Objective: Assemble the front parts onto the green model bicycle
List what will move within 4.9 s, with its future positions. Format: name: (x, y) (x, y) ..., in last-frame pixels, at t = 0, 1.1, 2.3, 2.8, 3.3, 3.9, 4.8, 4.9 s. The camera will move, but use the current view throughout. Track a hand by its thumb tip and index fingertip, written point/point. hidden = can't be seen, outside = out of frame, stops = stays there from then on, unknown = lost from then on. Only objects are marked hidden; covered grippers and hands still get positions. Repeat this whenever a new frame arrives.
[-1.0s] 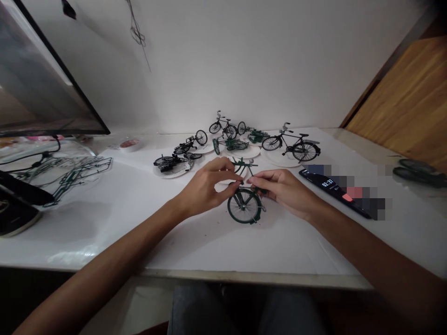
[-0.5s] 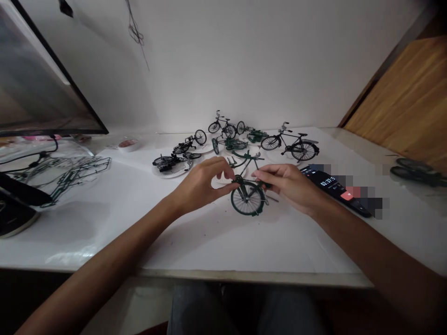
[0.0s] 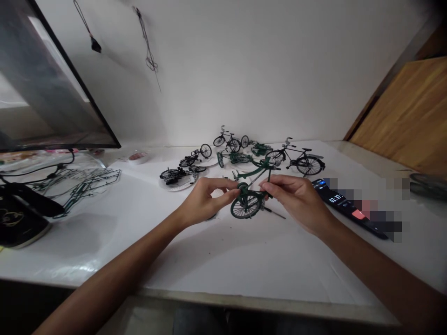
green model bicycle: (250, 186) (251, 197) (254, 203) (250, 202) (250, 203) (253, 194) (255, 199) (251, 205)
left hand: (240, 192)/(240, 198) (244, 197)/(252, 185) (248, 206)/(255, 201) (244, 209)/(253, 198) (244, 208)/(254, 199) (243, 197)/(245, 191) (244, 194)/(245, 193) (246, 196)/(246, 196)
right hand: (262, 185)/(260, 189) (260, 187)/(257, 190) (255, 191)/(251, 196) (254, 192)/(252, 197) (255, 192)/(254, 195) (263, 181)/(262, 185) (259, 187)/(258, 192) (255, 190)/(255, 196)

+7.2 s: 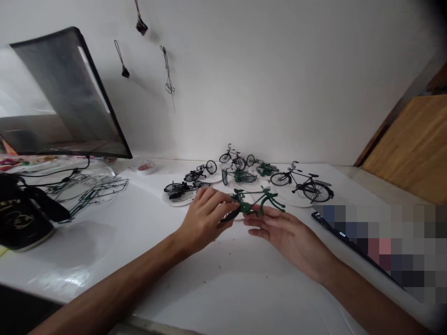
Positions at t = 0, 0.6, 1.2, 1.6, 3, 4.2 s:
green model bicycle: (250, 206) (276, 193) (276, 195) (338, 177) (255, 206) (258, 207)
left hand: (235, 214)/(238, 208) (213, 192)/(212, 188) (211, 191)/(214, 191) (213, 194)/(217, 193) (254, 205)/(257, 208) (255, 211)/(261, 214)
right hand: (263, 214)/(254, 212) (285, 193)/(286, 196) (284, 195)/(282, 201) (325, 180)/(328, 182) (260, 212)/(256, 211) (263, 210)/(258, 208)

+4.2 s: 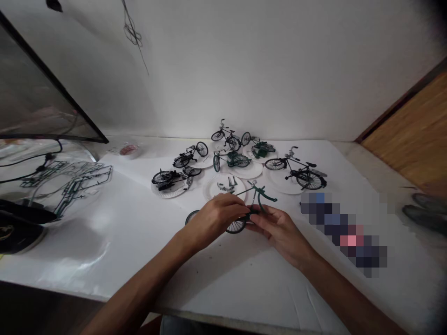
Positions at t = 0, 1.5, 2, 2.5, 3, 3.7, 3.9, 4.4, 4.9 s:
green model bicycle: (248, 210) (244, 213) (268, 192) (271, 191) (276, 188) (283, 186) (284, 186) (283, 186) (274, 191)
left hand: (244, 217)/(250, 218) (221, 192)/(224, 190) (229, 198)/(230, 199) (210, 189)/(213, 189) (222, 196)/(229, 193) (226, 193)/(226, 193) (232, 193)/(232, 192) (237, 192)/(233, 196) (231, 191)/(236, 190)
right hand: (252, 214)/(248, 209) (255, 212)/(251, 208) (274, 197)/(274, 196) (277, 195)/(278, 194) (281, 193)/(283, 192) (288, 191)/(291, 189) (289, 191)/(292, 190) (289, 190)/(290, 188) (278, 195)/(279, 193)

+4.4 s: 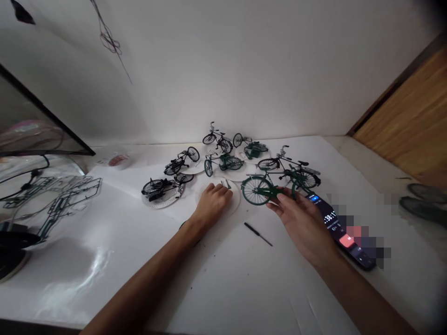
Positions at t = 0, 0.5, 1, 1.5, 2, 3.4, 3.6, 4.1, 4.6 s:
green model bicycle: (275, 189) (265, 195) (244, 219) (239, 240) (239, 236) (239, 230) (239, 225) (243, 224) (240, 221)
left hand: (230, 197)/(227, 201) (223, 197)/(227, 196) (246, 219)/(255, 216) (245, 226)/(250, 225) (242, 226)/(245, 225) (241, 217)/(242, 213) (230, 204)/(227, 202) (240, 224)/(248, 222) (223, 199)/(222, 190)
right hand: (280, 193)/(282, 191) (270, 199)/(271, 196) (251, 217)/(247, 213) (245, 231)/(237, 222) (246, 230)/(237, 217) (248, 225)/(240, 213) (250, 223)/(243, 210) stops

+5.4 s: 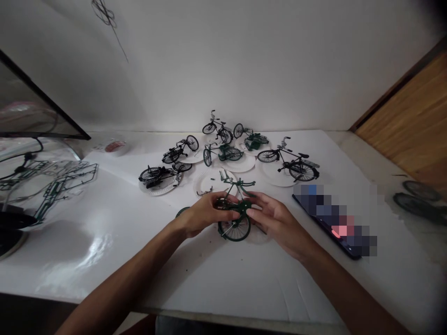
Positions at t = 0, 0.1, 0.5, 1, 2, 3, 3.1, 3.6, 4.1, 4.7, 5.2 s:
green model bicycle: (235, 208) (234, 208) (226, 195) (226, 196) (223, 192) (224, 192) (224, 193) (222, 189) (216, 184) (211, 179) (206, 175)
small black screwdriver: hidden hidden (247, 217) (233, 229) (233, 174) (235, 179) (234, 180) (233, 184) (235, 181) (231, 185) (228, 188)
left hand: (242, 216)/(241, 204) (241, 214)/(240, 202) (232, 201)/(229, 191) (233, 201)/(229, 190) (229, 192)/(226, 182) (231, 195)/(226, 184) (231, 195)/(227, 184) (229, 194)/(225, 183) (226, 190)/(223, 176) (219, 182)/(221, 177) (216, 179)/(216, 175)
right hand: (248, 208)/(243, 192) (249, 207)/(247, 190) (251, 219)/(246, 218) (263, 208)/(252, 204) (239, 168)/(234, 169) (241, 176)/(239, 176) (242, 177)/(241, 177) (241, 182)/(252, 190) (243, 189)/(248, 193) (234, 190)/(236, 196) (226, 190)/(227, 194)

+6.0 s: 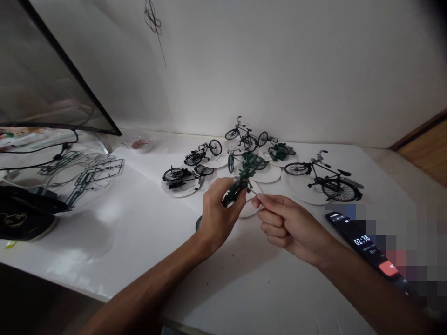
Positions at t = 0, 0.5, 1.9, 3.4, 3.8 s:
right hand: (258, 196)/(252, 212) (257, 194)/(260, 213) (256, 205)/(258, 213) (267, 203)/(260, 199) (272, 209)/(263, 206)

